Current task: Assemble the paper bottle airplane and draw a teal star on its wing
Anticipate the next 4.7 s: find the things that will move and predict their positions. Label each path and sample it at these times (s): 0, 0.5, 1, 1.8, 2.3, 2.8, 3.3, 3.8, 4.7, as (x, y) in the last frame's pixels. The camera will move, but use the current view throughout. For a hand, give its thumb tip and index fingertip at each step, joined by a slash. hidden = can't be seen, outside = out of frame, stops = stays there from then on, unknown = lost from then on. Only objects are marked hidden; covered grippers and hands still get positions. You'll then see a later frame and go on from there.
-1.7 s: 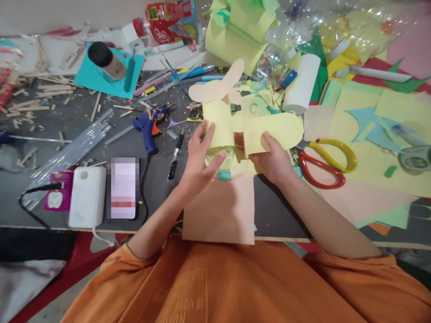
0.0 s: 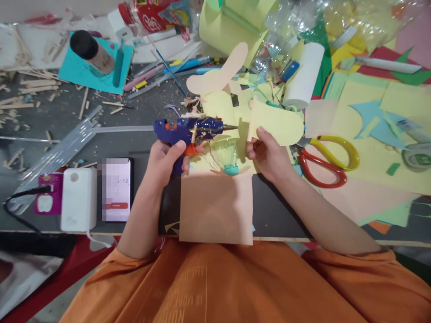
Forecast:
yellow paper wing with pink edge: (275, 125) (273, 127) (274, 128) (273, 129) (271, 130) (270, 130) stops
blue hot glue gun: (183, 132) (192, 140) (192, 140) (194, 140) (192, 140) (192, 140) (191, 140) stops
left hand: (188, 139)/(189, 149) (198, 149)/(197, 166) (198, 149)/(195, 166) (198, 147)/(195, 166) (198, 147)/(194, 167) (197, 147)/(193, 167) stops
right hand: (255, 125)/(253, 141) (252, 131)/(248, 151) (254, 129)/(250, 150) (250, 131)/(247, 151) (249, 132)/(247, 153) (247, 134)/(246, 155) (247, 135)/(245, 157) (246, 137)/(246, 160) (245, 139)/(248, 162)

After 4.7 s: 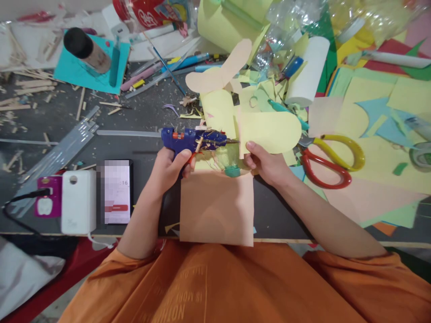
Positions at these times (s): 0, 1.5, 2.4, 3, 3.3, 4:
yellow paper wing with pink edge: (269, 133) (265, 134) (263, 135) stops
blue hot glue gun: (188, 140) (182, 137) (179, 135) (176, 134) (175, 134) (173, 132)
left hand: (195, 147)/(190, 168) (191, 145)/(185, 166) (183, 143)/(182, 164) (181, 138)/(183, 165) (180, 138)/(180, 161) (179, 135)/(179, 159)
right hand: (246, 140)/(250, 163) (243, 145)/(251, 166) (243, 148)/(251, 167) (243, 149)/(251, 167) (242, 151)/(250, 167) (240, 155)/(250, 168)

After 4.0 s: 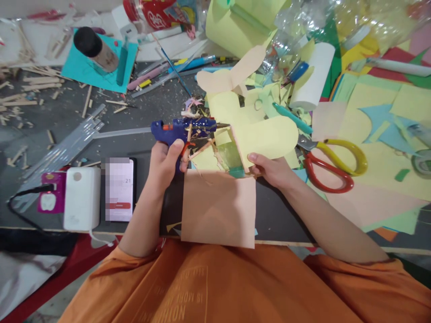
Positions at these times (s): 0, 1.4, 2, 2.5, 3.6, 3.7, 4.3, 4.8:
paper-wrapped bottle airplane with pink propeller: (224, 116) (224, 126) (216, 141) stops
yellow paper wing with pink edge: (265, 139) (283, 131) (271, 134) (267, 134) (265, 134) (265, 134) (266, 136) (265, 132)
blue hot glue gun: (178, 132) (138, 123) stops
left hand: (185, 135)/(183, 159) (223, 138)/(213, 117) (222, 158)/(202, 126) (224, 160)/(205, 126) stops
right hand: (244, 156)/(253, 170) (260, 136)/(242, 132) (242, 145)/(247, 150) (238, 146)/(244, 148) (236, 147)/(242, 155) (236, 147)/(242, 155) (241, 143)/(241, 154) (235, 145)/(243, 159)

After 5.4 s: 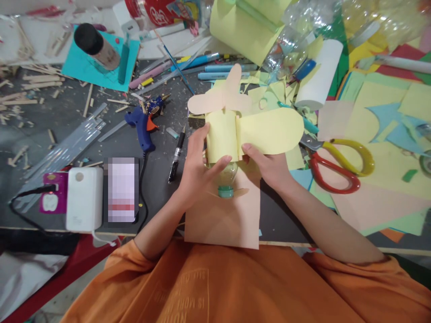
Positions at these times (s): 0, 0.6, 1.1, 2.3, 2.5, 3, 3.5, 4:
right hand: (239, 143)/(249, 164) (237, 143)/(249, 161) (241, 142)/(246, 161) (240, 145)/(245, 162) (239, 151)/(238, 154) (237, 154)/(238, 153) (238, 155)/(241, 157) (237, 155)/(238, 152)

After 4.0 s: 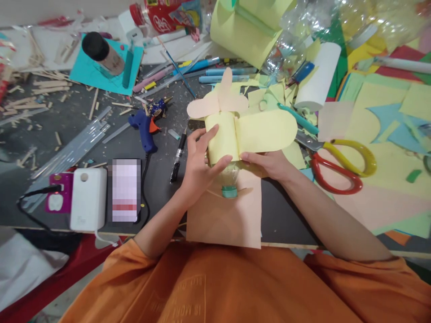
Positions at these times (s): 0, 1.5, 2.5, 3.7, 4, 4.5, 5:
yellow paper wing with pink edge: (267, 131) (268, 131) (266, 131) (256, 126) (256, 126) (260, 127) (260, 126)
left hand: (230, 160)/(218, 129) (223, 158)/(219, 130) (227, 160)/(216, 130) (227, 162)/(223, 135) stops
right hand: (238, 156)/(239, 153) (240, 151)/(234, 129) (269, 130)/(265, 121) (243, 152)/(232, 139) (242, 153)/(231, 140) (244, 149)/(233, 134) (242, 156)/(234, 138)

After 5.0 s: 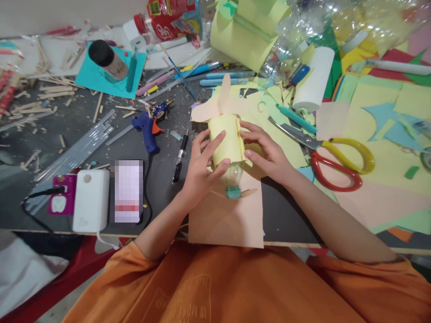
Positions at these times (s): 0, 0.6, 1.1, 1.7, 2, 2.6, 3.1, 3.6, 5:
paper-wrapped bottle airplane with pink propeller: (226, 142) (226, 141) (219, 134) (250, 108) (247, 111) (243, 116) (240, 127) (245, 103) (245, 103)
yellow paper wing with pink edge: (260, 126) (260, 123) (256, 128) (277, 105) (282, 111) (276, 112) (273, 125) (278, 102) (278, 102)
yellow paper wing with pink edge: hidden hidden hidden (214, 158) (211, 158) (206, 152) (191, 131) (219, 150) (216, 157)
left hand: (230, 161)/(225, 136) (228, 161)/(224, 134) (213, 151)/(212, 127) (208, 144)/(210, 134) (200, 147)/(201, 150) (195, 142)/(197, 143) (187, 137)/(190, 126) (219, 148)/(224, 139) (209, 141)/(200, 147)
right hand: (243, 155)/(234, 137) (242, 153)/(236, 136) (236, 159)/(238, 160) (252, 145)/(255, 136) (246, 146)/(248, 138) (244, 147)/(248, 138) (243, 161)/(246, 151) (225, 184)/(219, 163) (237, 167)/(235, 176)

